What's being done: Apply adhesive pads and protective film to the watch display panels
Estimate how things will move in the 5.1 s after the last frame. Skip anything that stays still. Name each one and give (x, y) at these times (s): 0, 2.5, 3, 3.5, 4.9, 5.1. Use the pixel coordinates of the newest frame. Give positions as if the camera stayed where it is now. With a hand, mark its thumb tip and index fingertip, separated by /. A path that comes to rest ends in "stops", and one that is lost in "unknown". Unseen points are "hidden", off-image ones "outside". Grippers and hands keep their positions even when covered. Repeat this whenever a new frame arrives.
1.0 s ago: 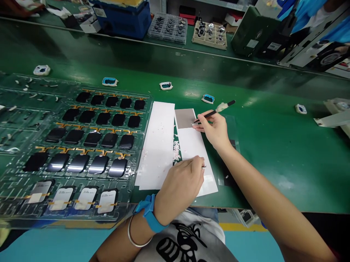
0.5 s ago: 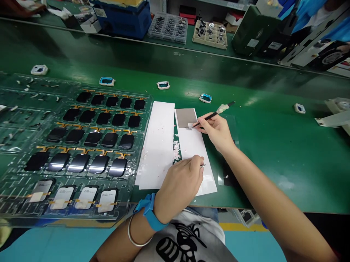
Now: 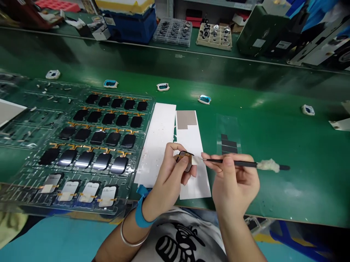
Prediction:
black tweezers with taped grip: (246, 164) (261, 161) (254, 156) (247, 150) (216, 177) (203, 186)
black watch display panel: (49, 156) (49, 156) (44, 156) (68, 158) (66, 258) outside
right hand: (226, 154)/(227, 156) (231, 162)/(224, 159) unknown

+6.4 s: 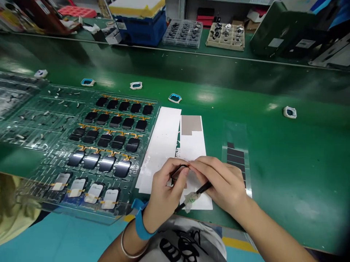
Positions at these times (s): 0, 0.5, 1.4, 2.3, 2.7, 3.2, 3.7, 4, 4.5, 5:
black tweezers with taped grip: (199, 192) (199, 191) (202, 189) (201, 187) (211, 165) (205, 152) (212, 155) (214, 164) (232, 126) (214, 121)
black watch display panel: (179, 172) (180, 173) (181, 170) (179, 170) (178, 168) (180, 174) (180, 172) (182, 173) (192, 175) (205, 183)
left hand: (187, 168)/(190, 167) (188, 170)/(191, 169) (188, 168)/(192, 171) (188, 166)/(191, 166) (181, 165)/(183, 166) (182, 170)/(181, 171) (183, 171)/(183, 173) (186, 170)/(185, 171) (193, 174)/(195, 176) (203, 185)/(205, 185)
right hand: (197, 169)/(192, 164) (195, 166)/(192, 164) (198, 166)/(190, 163) (194, 166)/(189, 164) (199, 158)/(194, 159) (183, 164)/(185, 170) (186, 173)/(189, 176) (189, 168)/(191, 174) (216, 124)/(206, 136) (196, 124)/(203, 126)

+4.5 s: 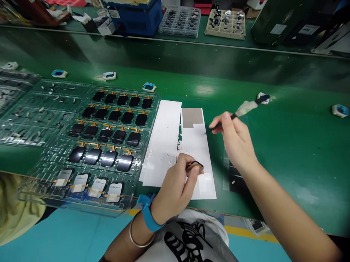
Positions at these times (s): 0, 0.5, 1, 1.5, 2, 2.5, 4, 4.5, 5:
black tweezers with taped grip: (235, 116) (216, 112) (222, 111) (209, 107) (228, 117) (212, 117) (243, 149) (241, 149) (255, 148)
black watch display panel: (195, 167) (207, 174) (203, 169) (204, 169) (187, 159) (188, 158) (192, 161) (192, 162) (188, 160)
white backing sheet with gray adhesive pads: (197, 150) (197, 150) (196, 147) (196, 150) (206, 159) (205, 159) (204, 154) stops
left hand: (196, 165)/(198, 167) (206, 176)/(208, 176) (203, 171)/(205, 171) (204, 171)/(205, 172) (192, 156)/(191, 155) (191, 156)/(191, 153) (192, 156)/(194, 157) (191, 155)/(195, 157) (195, 156)/(188, 158)
right hand: (218, 114)/(208, 128) (197, 116)/(204, 118) (203, 114)/(209, 115) (193, 114)/(200, 113) (212, 120)/(217, 120) (201, 127)/(205, 126) (216, 153)/(225, 152) (216, 152)/(224, 152) (234, 150)/(241, 148)

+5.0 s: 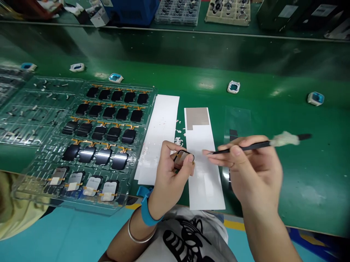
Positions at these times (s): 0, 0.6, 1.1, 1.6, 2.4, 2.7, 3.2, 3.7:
black tweezers with taped grip: (257, 146) (312, 144) (282, 126) (279, 126) (325, 203) (308, 203) (302, 196) (301, 195)
black watch display panel: (184, 159) (236, 180) (234, 177) (234, 177) (216, 168) (219, 166) (218, 164) (218, 163)
left hand: (191, 153)/(184, 156) (237, 185)/(238, 184) (234, 182)/(236, 181) (234, 183)/(235, 182) (218, 168)/(231, 149) (222, 170)/(227, 144) stops
right hand: (233, 148)/(242, 146) (273, 142)/(279, 141) (257, 127)/(262, 127) (256, 126)/(262, 127) (256, 181)/(280, 186) (244, 177)/(269, 183) (246, 176)/(265, 179) (244, 176)/(264, 179)

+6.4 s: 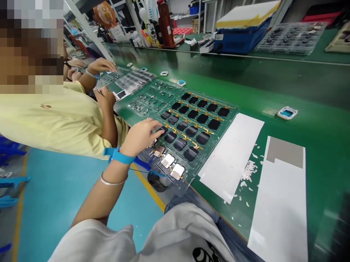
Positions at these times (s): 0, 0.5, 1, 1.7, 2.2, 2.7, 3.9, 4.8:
black tweezers with taped grip: hidden hidden hidden (330, 260) outside outside outside outside
black watch display panel: (162, 132) (183, 127) (279, 194) (281, 200) (290, 204) (284, 199) (292, 212) (279, 189)
left hand: (163, 130)/(160, 127) (180, 126)/(179, 127) (295, 199)/(291, 198) (290, 203)/(293, 206) (295, 204)/(291, 201) (293, 203)/(286, 198) (295, 216)/(303, 215) (282, 185)/(280, 183)

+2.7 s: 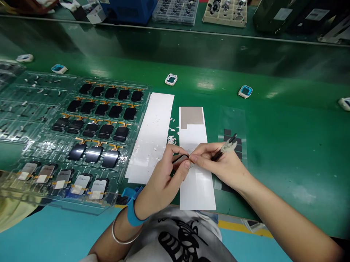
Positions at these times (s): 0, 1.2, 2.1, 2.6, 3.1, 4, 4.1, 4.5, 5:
black tweezers with taped grip: (222, 151) (215, 110) (254, 146) (240, 169) (239, 170) (253, 168) (297, 167) (274, 122) (272, 122)
black watch display panel: (181, 161) (194, 165) (175, 155) (178, 159) (178, 159) (176, 162) (178, 165) (215, 178) (219, 182)
clear film sheet with black strips: (232, 142) (232, 142) (232, 142) (232, 142) (232, 142) (232, 142) (232, 142) (232, 142) (237, 155)
left hand: (188, 160)/(186, 158) (195, 167)/(200, 163) (177, 151)/(177, 149) (177, 153)/(182, 152) (177, 153)/(183, 151) (184, 155)/(175, 156) (189, 160)/(178, 160) (219, 181)/(220, 185) (220, 184)/(225, 180)
right hand: (188, 156)/(189, 163) (191, 111)/(198, 118) (214, 143)/(227, 142) (208, 158)/(220, 161) (209, 159)/(219, 163) (226, 157)/(238, 160) (255, 150)/(273, 154) (247, 121)/(254, 123) (245, 122)/(251, 125)

